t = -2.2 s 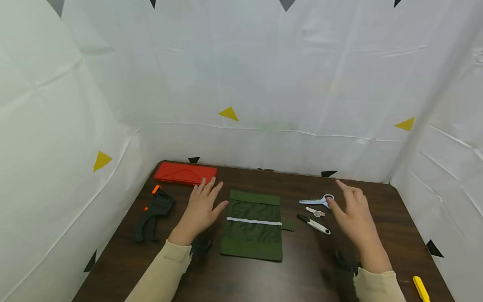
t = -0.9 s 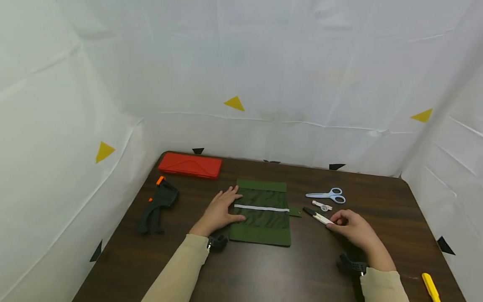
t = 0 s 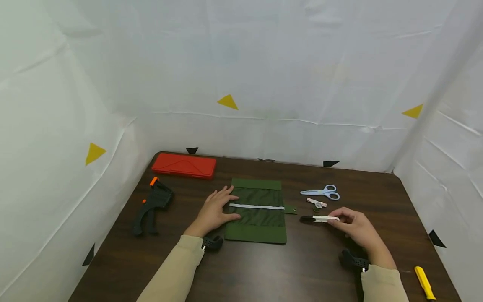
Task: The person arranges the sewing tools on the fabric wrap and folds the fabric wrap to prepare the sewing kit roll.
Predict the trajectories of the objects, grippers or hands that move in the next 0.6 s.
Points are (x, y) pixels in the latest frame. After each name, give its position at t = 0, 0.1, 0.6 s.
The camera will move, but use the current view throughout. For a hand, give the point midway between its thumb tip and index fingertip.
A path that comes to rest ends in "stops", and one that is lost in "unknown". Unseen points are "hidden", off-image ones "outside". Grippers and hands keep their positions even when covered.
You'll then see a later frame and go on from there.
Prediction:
white thread snips with black tip: (319, 219) (320, 215) (316, 204)
right hand: (326, 215) (326, 213) (320, 196)

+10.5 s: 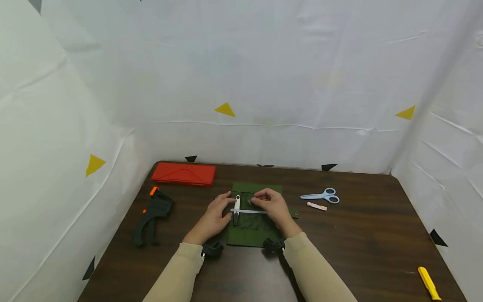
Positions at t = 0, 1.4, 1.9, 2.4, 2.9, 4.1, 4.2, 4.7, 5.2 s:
left hand: (237, 205) (246, 208) stops
right hand: (254, 195) (252, 199) (252, 202) (251, 199) (251, 201) (250, 204) stops

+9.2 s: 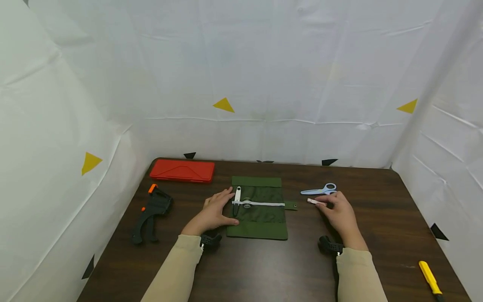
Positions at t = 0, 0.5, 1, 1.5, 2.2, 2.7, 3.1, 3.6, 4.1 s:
small pink seam ripper: (316, 202) (315, 203) (316, 202) (297, 196) (272, 195) (268, 193) (266, 194) stops
right hand: (315, 200) (313, 201) (312, 199) (294, 193) (271, 192) (267, 191) stops

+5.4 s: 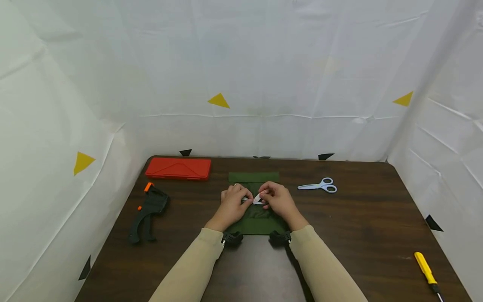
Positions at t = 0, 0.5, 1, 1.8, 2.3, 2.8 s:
left hand: (255, 199) (255, 199) (255, 199) (255, 198) (247, 194) (239, 198)

